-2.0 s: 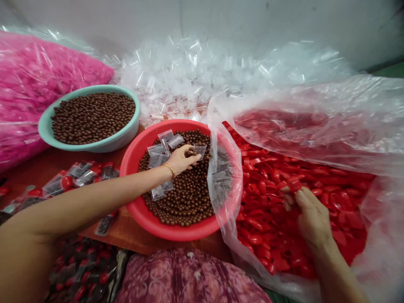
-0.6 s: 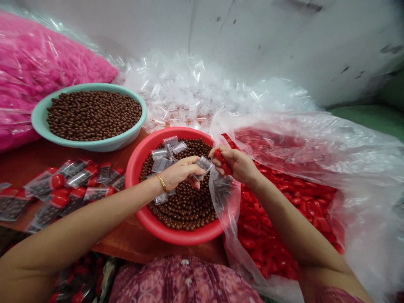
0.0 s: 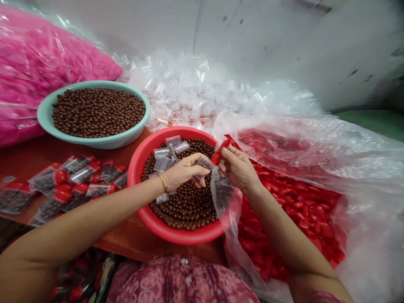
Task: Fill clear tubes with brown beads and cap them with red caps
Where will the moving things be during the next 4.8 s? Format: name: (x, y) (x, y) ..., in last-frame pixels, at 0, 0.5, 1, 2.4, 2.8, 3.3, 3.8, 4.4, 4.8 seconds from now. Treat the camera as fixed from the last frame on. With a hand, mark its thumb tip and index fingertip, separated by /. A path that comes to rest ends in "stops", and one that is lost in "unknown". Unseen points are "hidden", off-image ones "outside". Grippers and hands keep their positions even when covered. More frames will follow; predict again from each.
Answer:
clear plastic tube: (205, 165) (199, 156) (202, 161) (205, 184) (205, 190) hidden hidden hidden hidden
red cap: (218, 155) (211, 159) (210, 154) (212, 182) (212, 189) hidden hidden hidden hidden
clear plastic tube: (162, 198) (162, 198) (162, 198) (162, 198) (162, 198) (162, 198) (162, 198) (162, 198) (180, 184)
red cap: hidden hidden hidden hidden hidden hidden hidden (284, 205) (303, 206)
left hand: (210, 172)/(210, 168) (210, 165)/(207, 159) (213, 171)/(208, 167) (215, 197)/(203, 194) (212, 202)/(207, 196) unknown
right hand: (220, 147)/(216, 152) (220, 162)/(209, 154) (217, 159)/(207, 148) (217, 141)/(190, 147) (211, 154)/(186, 153) (251, 204)/(246, 199) (257, 201)/(252, 193) (276, 211)/(278, 204) (298, 210)/(304, 209)

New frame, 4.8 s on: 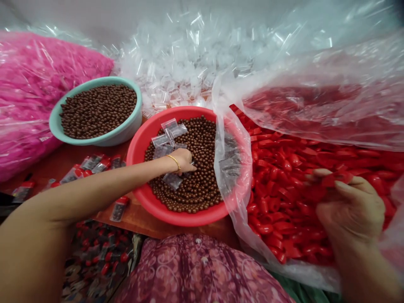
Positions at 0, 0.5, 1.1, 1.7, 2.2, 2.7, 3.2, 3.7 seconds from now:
clear plastic tube: (176, 168) (197, 144) (188, 152) (190, 149) (188, 147) (182, 148) (179, 157) (181, 155)
red cap: (336, 178) (305, 170) (224, 146) (210, 136) (205, 135) (199, 137) (200, 151) (201, 149)
left hand: (195, 169)/(187, 171) (205, 153)/(203, 143) (202, 154)/(198, 151) (201, 156)/(204, 149) (202, 153)/(204, 149) (202, 155)/(199, 149) (195, 164)/(191, 161) (198, 163)/(193, 161)
right hand: (328, 183)/(338, 182) (297, 173)/(297, 168) (221, 152)/(222, 151) (211, 145)/(206, 137) (214, 142)/(205, 131) (208, 147)/(194, 130) (209, 162)/(194, 144) (207, 160)/(196, 147)

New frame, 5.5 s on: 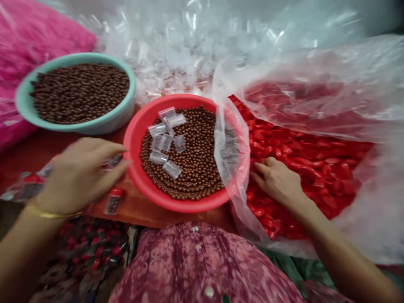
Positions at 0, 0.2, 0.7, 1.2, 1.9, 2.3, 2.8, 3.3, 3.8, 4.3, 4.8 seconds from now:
clear plastic tube: (172, 169) (172, 169) (188, 151) (202, 136) (198, 139) (201, 139) (201, 136) (199, 135) (196, 139) (194, 139) (201, 158)
red cap: hidden hidden (270, 162) (282, 158) (229, 125) (213, 127) (208, 126) (205, 126) (203, 129) (202, 135) (206, 154)
left hand: (124, 163)/(125, 152) (165, 168)/(166, 170) (185, 166)/(187, 166) (203, 145)/(205, 136) (205, 143)/(202, 142) (208, 144)/(205, 142) (210, 139)/(205, 141) (208, 138)/(202, 143) (208, 147)/(200, 145) (202, 151)/(198, 149) (201, 164)/(200, 159)
right hand: (248, 170)/(255, 171) (256, 166)/(257, 164) (268, 166)/(267, 161) (281, 162)/(277, 159) (218, 135)/(219, 131) (216, 128)/(210, 129) (218, 134)/(205, 121) (218, 136)/(202, 126) (216, 141)/(199, 124) (209, 143)/(203, 116) (192, 121)/(183, 117)

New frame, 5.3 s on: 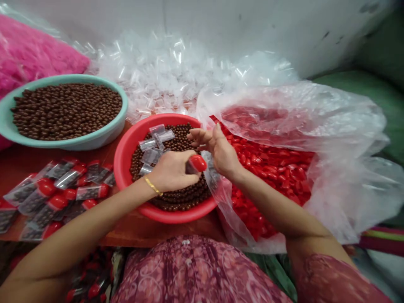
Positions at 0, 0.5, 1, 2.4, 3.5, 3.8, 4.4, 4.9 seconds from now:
clear plastic tube: (146, 170) (146, 170) (146, 170) (187, 143) (175, 126) (174, 126) (185, 138) (187, 136)
red cap: hidden hidden hidden (279, 168) (187, 150) (186, 156) (197, 121) (196, 122)
right hand: (215, 123)/(189, 135) (235, 205)/(231, 193) unknown

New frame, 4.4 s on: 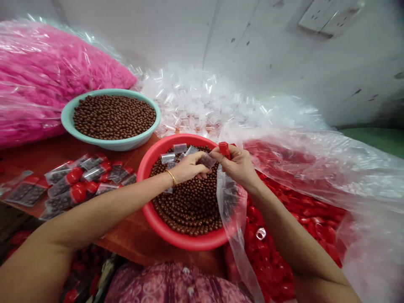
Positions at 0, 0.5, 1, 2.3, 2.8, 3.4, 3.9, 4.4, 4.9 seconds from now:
clear plastic tube: (207, 161) (209, 160) (207, 165) (196, 177) hidden hidden hidden hidden hidden
red cap: (224, 150) (223, 150) (214, 160) (206, 176) hidden hidden hidden hidden hidden
clear plastic tube: (168, 158) (168, 158) (168, 158) (168, 158) (168, 158) hidden hidden (185, 163) (191, 201)
left hand: (209, 171)/(210, 165) (210, 171)/(210, 167) (215, 175)/(210, 171) (201, 185)/(195, 187) unknown
right hand: (211, 152)/(213, 158) (225, 152)/(219, 159) (214, 165)/(206, 156) (247, 151)/(225, 151) (256, 208)/(263, 212) (268, 216)/(269, 215) (265, 216)/(267, 214) stops

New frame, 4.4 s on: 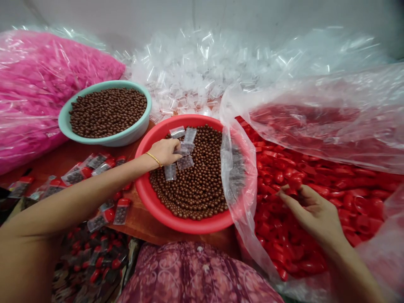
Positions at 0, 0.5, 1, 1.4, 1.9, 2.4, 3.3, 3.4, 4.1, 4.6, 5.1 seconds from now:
clear plastic tube: (184, 148) (194, 186) (203, 151) (207, 154) (203, 152) (204, 148) (204, 152) (204, 155) (202, 146) (192, 140) (197, 144)
red cap: (294, 181) (295, 181) (300, 185) (287, 160) (233, 163) (246, 145) (228, 149) (222, 153) (221, 134) (205, 177) (223, 119)
left hand: (180, 155)/(177, 152) (196, 186)/(193, 191) (206, 157)/(204, 156) (208, 159)/(207, 150) (207, 156)/(204, 147) (210, 161)/(208, 145) (212, 163)/(211, 155) (212, 164)/(211, 155) (208, 157)/(208, 146) (200, 149)/(199, 135) (202, 154)/(204, 141)
right hand: (279, 195)/(281, 191) (278, 195)/(282, 191) (282, 195)/(286, 190) (282, 174)/(278, 173) (232, 164)/(235, 163) (233, 147)/(238, 145) (209, 158)/(214, 153) (207, 161)/(212, 155) (223, 140)/(217, 139) (212, 171)/(213, 175) (207, 130)/(209, 133)

